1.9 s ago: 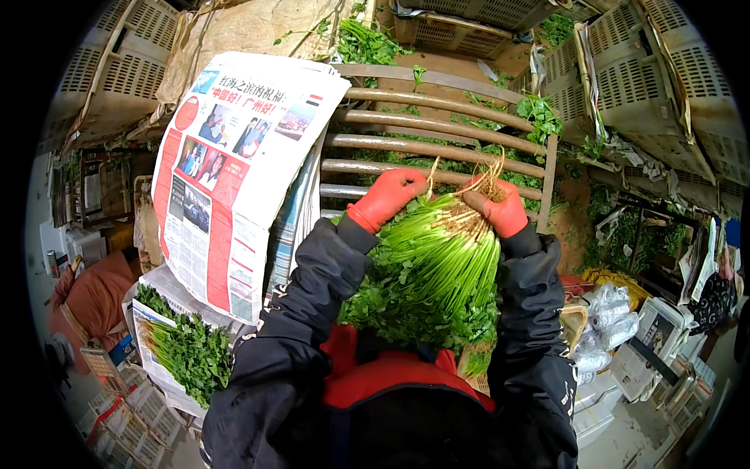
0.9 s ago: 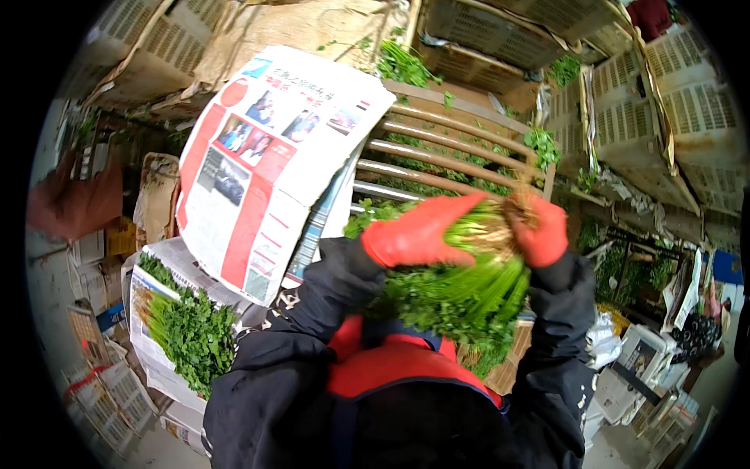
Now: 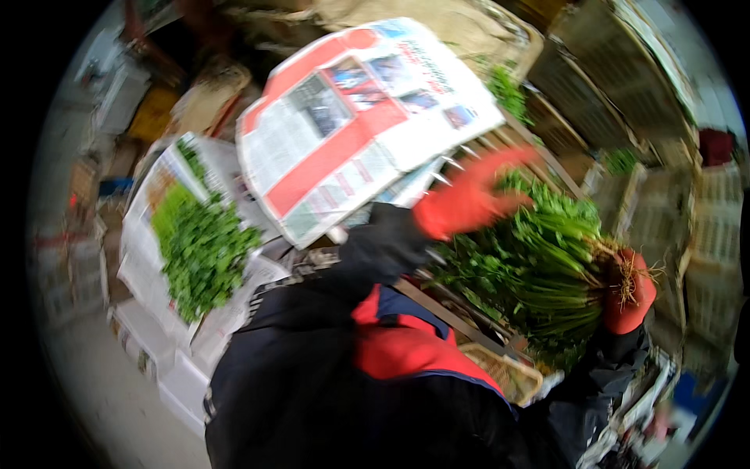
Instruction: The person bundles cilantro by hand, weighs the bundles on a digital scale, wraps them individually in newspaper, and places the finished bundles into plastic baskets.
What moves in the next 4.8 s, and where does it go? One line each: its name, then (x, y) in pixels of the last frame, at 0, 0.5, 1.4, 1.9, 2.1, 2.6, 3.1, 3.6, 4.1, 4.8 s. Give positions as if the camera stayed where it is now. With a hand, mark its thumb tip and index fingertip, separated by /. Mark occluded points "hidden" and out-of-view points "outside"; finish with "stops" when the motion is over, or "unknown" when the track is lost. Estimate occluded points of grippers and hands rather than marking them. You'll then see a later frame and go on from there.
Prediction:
large bunch of cilantro with roots: (541, 267) (525, 244) (543, 237) (582, 290) (570, 308) (525, 348) (481, 279) (487, 278) stops
small loose cilantro sprig: hidden hidden hidden (516, 143) (574, 81) hidden hidden hidden hidden hidden
left hand: (528, 211)/(535, 161) (462, 186)/(470, 181) (492, 231)/(476, 247) (522, 163)/(508, 181) (590, 122)/(568, 120) (580, 291)/(559, 307) (488, 257)/(483, 237) (487, 254)/(473, 237) (486, 253)/(473, 236) (480, 252)/(471, 237)
right hand: (601, 261)/(602, 245) (573, 258)/(576, 238) (600, 246)/(606, 235) (618, 323)/(629, 308) (627, 319)/(634, 309) (592, 326)/(591, 325) (530, 225)/(531, 219) (524, 283)/(540, 277) (523, 283)/(530, 279) (532, 282)/(547, 273)

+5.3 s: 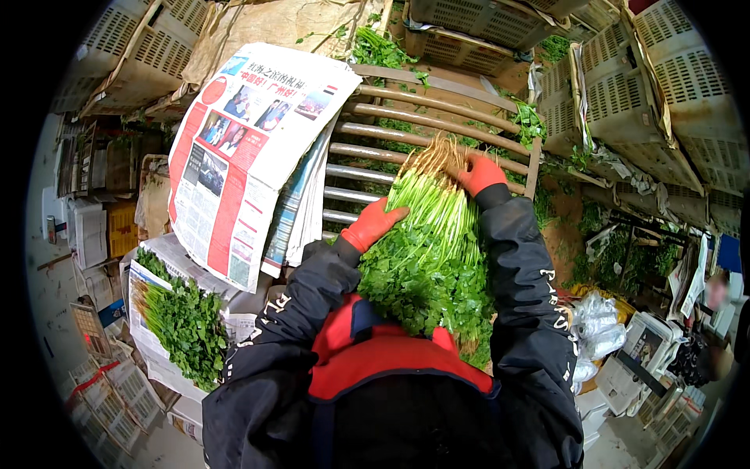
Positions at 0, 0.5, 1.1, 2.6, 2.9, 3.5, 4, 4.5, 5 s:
large bunch of cilantro with roots: (429, 238) (421, 236) (435, 243) (452, 238) (451, 236) (464, 228) (192, 380) (163, 414) (172, 390)
left hand: (404, 211)/(402, 203) (404, 207)/(404, 206) (430, 235)/(406, 207) (424, 235)/(401, 210) (431, 234)/(405, 208) (439, 237)/(425, 204) (204, 386)/(182, 359) (176, 386)/(172, 381) (183, 368)/(184, 363)
right hand: (448, 170)/(464, 161) (454, 160)/(460, 154) (453, 156)/(461, 150) (523, 164)/(515, 167) (499, 236)/(501, 227) (502, 230)/(502, 220) (271, 306)/(253, 284) (174, 366)/(155, 337) (175, 337)/(164, 314)

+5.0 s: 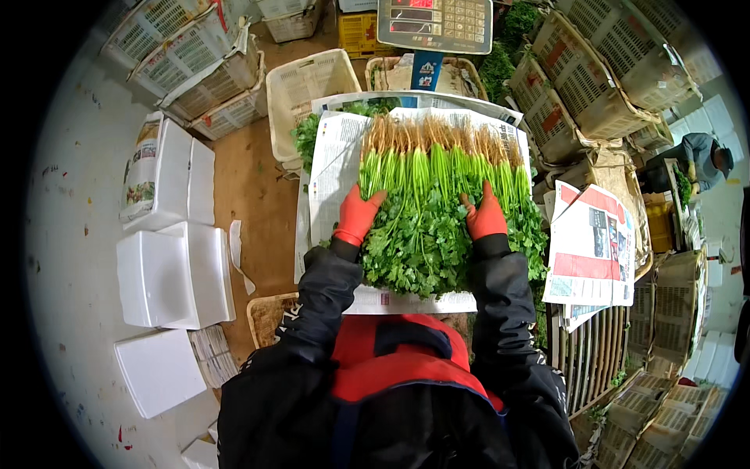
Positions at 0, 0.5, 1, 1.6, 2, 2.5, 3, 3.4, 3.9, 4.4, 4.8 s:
large bunch of cilantro with roots: (417, 205) (413, 205) (400, 207) (399, 210) (397, 199) stops
left hand: (383, 193)/(370, 185) (379, 192)/(358, 188) (370, 194)/(353, 187) (379, 213)/(355, 180) (362, 211)/(344, 185) (389, 248)/(389, 222) (510, 285)/(523, 244) (495, 272)/(509, 238) (508, 249)/(521, 218) (502, 250)/(517, 220) (484, 327)/(498, 310)
right hand: (459, 198)/(487, 183) (460, 198)/(488, 181) (419, 205)/(417, 168) (412, 208)/(410, 173) (436, 194)/(439, 160) (527, 298)/(537, 281) (493, 322)/(503, 308) (468, 323)/(476, 307) (465, 323)/(473, 308) (465, 324)/(472, 310) (454, 338)/(462, 325)

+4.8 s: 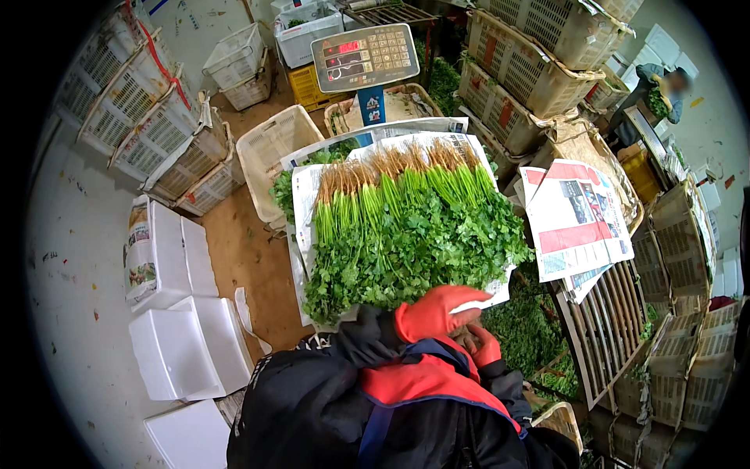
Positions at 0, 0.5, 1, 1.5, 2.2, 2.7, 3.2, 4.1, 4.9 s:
left hand: (478, 316)/(488, 297) (486, 353)/(494, 344) (491, 383)/(499, 378) (511, 417)/(515, 414) (505, 448)/(504, 445) (492, 436)/(489, 434) (509, 431)/(510, 426) (322, 242)/(308, 237) (337, 244)/(318, 246)
right hand: (465, 342)/(469, 327) (460, 347)/(463, 340) (481, 378)/(489, 370) (517, 422)/(528, 415) (469, 442)/(472, 444) (474, 437)/(475, 443) (479, 446)/(481, 445) (531, 279)/(529, 260) (357, 241)/(341, 211)

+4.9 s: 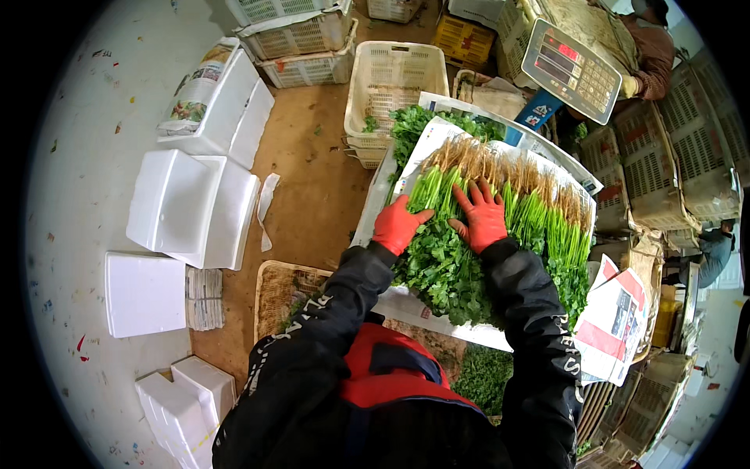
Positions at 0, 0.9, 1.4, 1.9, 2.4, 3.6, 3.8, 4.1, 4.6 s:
left hand: (430, 212)/(404, 199) (485, 279)/(493, 244) (469, 273)/(480, 235) (524, 285)/(536, 246) (516, 280)/(528, 244) (539, 372)/(550, 365) (558, 383)/(568, 374) (558, 394)/(570, 385) (553, 391)/(563, 382)
right hand: (451, 222)/(456, 185) (497, 236)/(521, 203) (493, 231)/(516, 201) (542, 233)/(563, 216) (547, 241)/(565, 228) (583, 325)/(595, 326) (585, 325)/(593, 329) (587, 321)/(592, 324) (586, 308)/(595, 310)

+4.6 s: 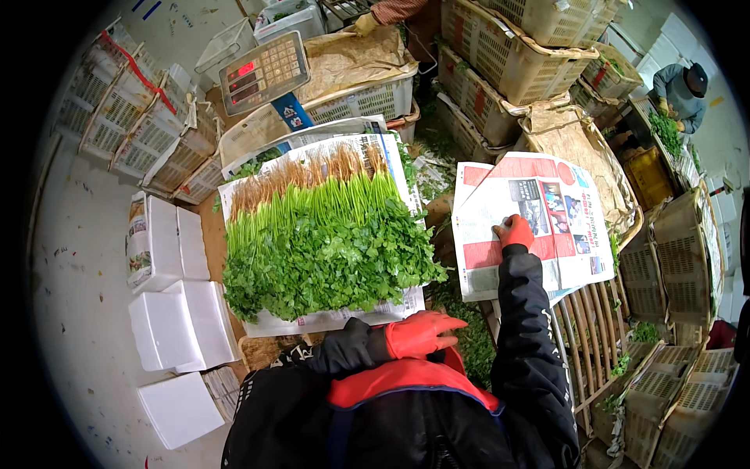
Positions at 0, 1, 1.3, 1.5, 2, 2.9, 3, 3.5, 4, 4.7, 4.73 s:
newspaper sheet with red print: (533, 225) (536, 240) (543, 253) (540, 253) (540, 258) (560, 246) (560, 245) (552, 252) (551, 256) (555, 257) (557, 258)
left hand: (449, 345)/(461, 330) (511, 309)/(513, 325) (472, 244)/(485, 249) (471, 242)/(478, 243) (477, 268)/(474, 264) (502, 304)/(505, 295) (496, 293)/(498, 290) (496, 265)/(492, 271) (494, 269)/(491, 276) (502, 280)/(493, 280) (504, 283)/(497, 280)
right hand: (496, 228)/(510, 223) (524, 331)/(524, 310) (540, 341)/(540, 331) (541, 348)/(540, 337) (542, 349)/(544, 335) (523, 259)/(526, 261) (522, 262)/(525, 264) (492, 279)/(503, 284) (498, 276)/(504, 278) (504, 272)/(509, 281) (505, 271)/(511, 283)

